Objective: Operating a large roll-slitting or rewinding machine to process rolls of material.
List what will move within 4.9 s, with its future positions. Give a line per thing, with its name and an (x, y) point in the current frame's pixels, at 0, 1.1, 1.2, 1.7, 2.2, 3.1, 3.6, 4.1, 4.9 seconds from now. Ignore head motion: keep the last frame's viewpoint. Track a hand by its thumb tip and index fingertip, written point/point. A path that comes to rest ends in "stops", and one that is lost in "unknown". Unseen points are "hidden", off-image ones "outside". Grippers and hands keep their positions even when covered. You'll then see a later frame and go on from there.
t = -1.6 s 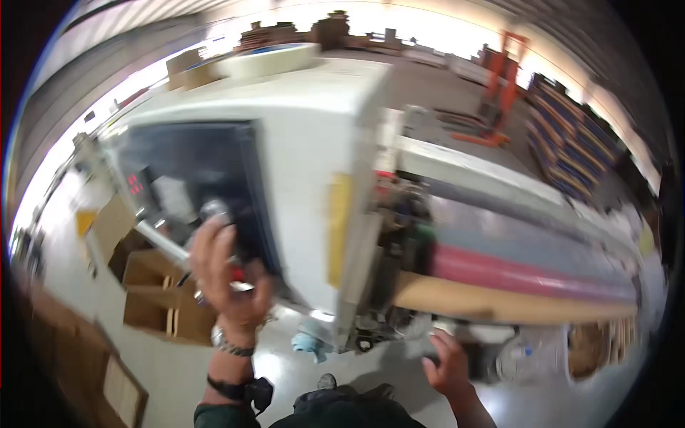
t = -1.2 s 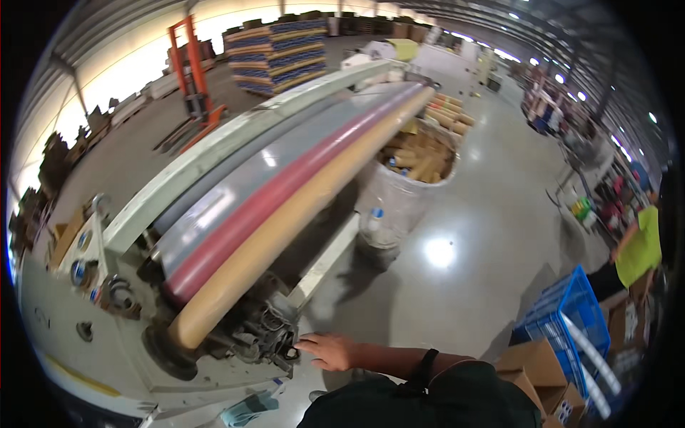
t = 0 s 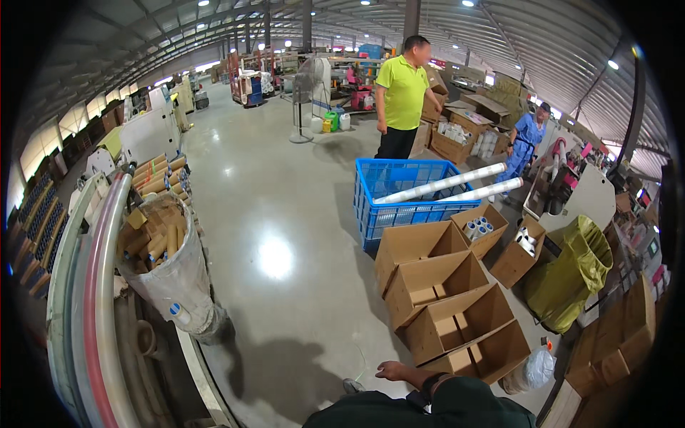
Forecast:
left hand: outside outside outside (279, 423)/(277, 417) outside outside outside outside outside
right hand: (377, 378)/(377, 372) (380, 379)/(382, 379) (379, 380)/(381, 380) (375, 375)/(377, 377) (382, 361)/(383, 361) (382, 370)/(385, 372) (372, 379)/(375, 380) (375, 382)/(377, 380) (377, 368)/(380, 370)

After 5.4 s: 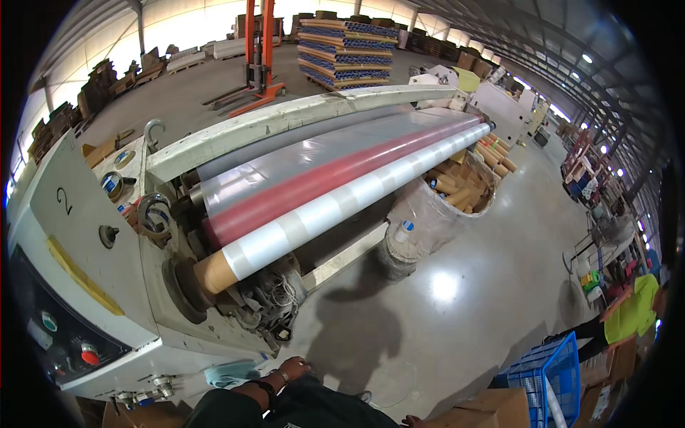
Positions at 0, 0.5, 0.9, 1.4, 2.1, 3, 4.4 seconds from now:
left hand: (308, 370)/(305, 364) (294, 383)/(296, 377) (281, 402)/(278, 399) (269, 402)/(269, 394) (264, 397)/(264, 392) (263, 395)/(262, 393) (270, 403)/(268, 399)
right hand: (409, 417)/(407, 416) (403, 417)/(402, 416) (406, 418)/(402, 418) (391, 420)/(389, 421) (386, 427)/outside outside (389, 424)/(387, 423)

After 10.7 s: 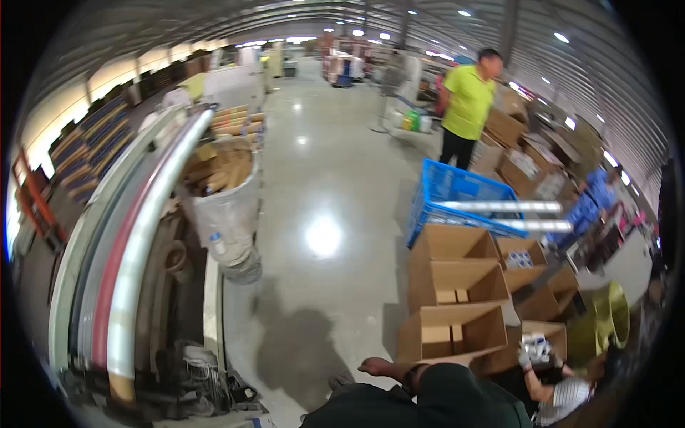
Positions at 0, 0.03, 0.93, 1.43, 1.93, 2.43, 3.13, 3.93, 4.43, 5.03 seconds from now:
left hand: (282, 427)/(280, 425) (281, 426)/(279, 423) outside outside unknown
right hand: (365, 371)/(371, 371) (364, 370)/(369, 370) (362, 385)/(368, 385) (351, 373)/(354, 373) (241, 413)/(237, 411) outside outside stops

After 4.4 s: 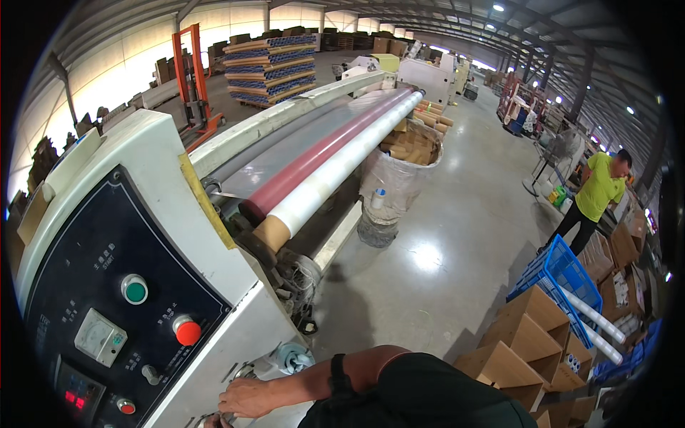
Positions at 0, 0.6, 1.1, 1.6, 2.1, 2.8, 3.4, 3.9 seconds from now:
white film roll on cardboard core: (355, 153) (355, 153) (355, 153) (355, 153) (355, 153) (377, 127) (368, 129) (360, 137)
thin cutting knife: hidden hidden hidden hidden hidden hidden (303, 100) (319, 107)
left hand: (222, 418)/(220, 418) (225, 413)/(222, 414) (222, 418)/(216, 416) outside (321, 341)/(303, 326) (320, 203)/(308, 175) (326, 187)/(303, 181) (279, 186)/(270, 188)
right hand: (239, 415)/(231, 408) (234, 414)/(230, 406) (229, 420)/(227, 412) (264, 374)/(261, 369) (375, 310)/(369, 303) (399, 172)/(397, 165) (312, 98)/(312, 106) (321, 104)/(323, 108)

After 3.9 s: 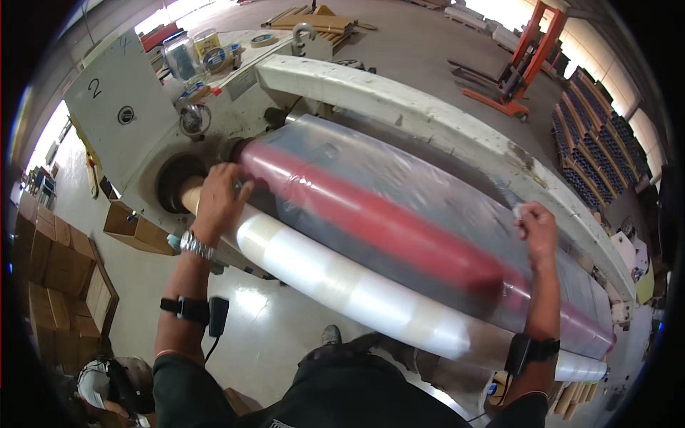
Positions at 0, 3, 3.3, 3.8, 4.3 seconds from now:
white film roll on cardboard core: (412, 317) (475, 332) (434, 315) (561, 364) (539, 330)
thin cutting knife: (512, 201) (545, 183) (531, 165) (531, 165) hidden
hinged metal shaft support arm: hidden hidden (614, 373) (614, 373) (592, 394)
left hand: (251, 184)/(242, 173) (302, 283)/(314, 259) (318, 279)/(327, 261) (350, 306)/(359, 286) (448, 307)/(435, 282)
right hand: (524, 205)/(519, 211) (550, 204)/(546, 197) (501, 364)/(518, 329) (512, 374)/(529, 341) (591, 384)/(599, 378)

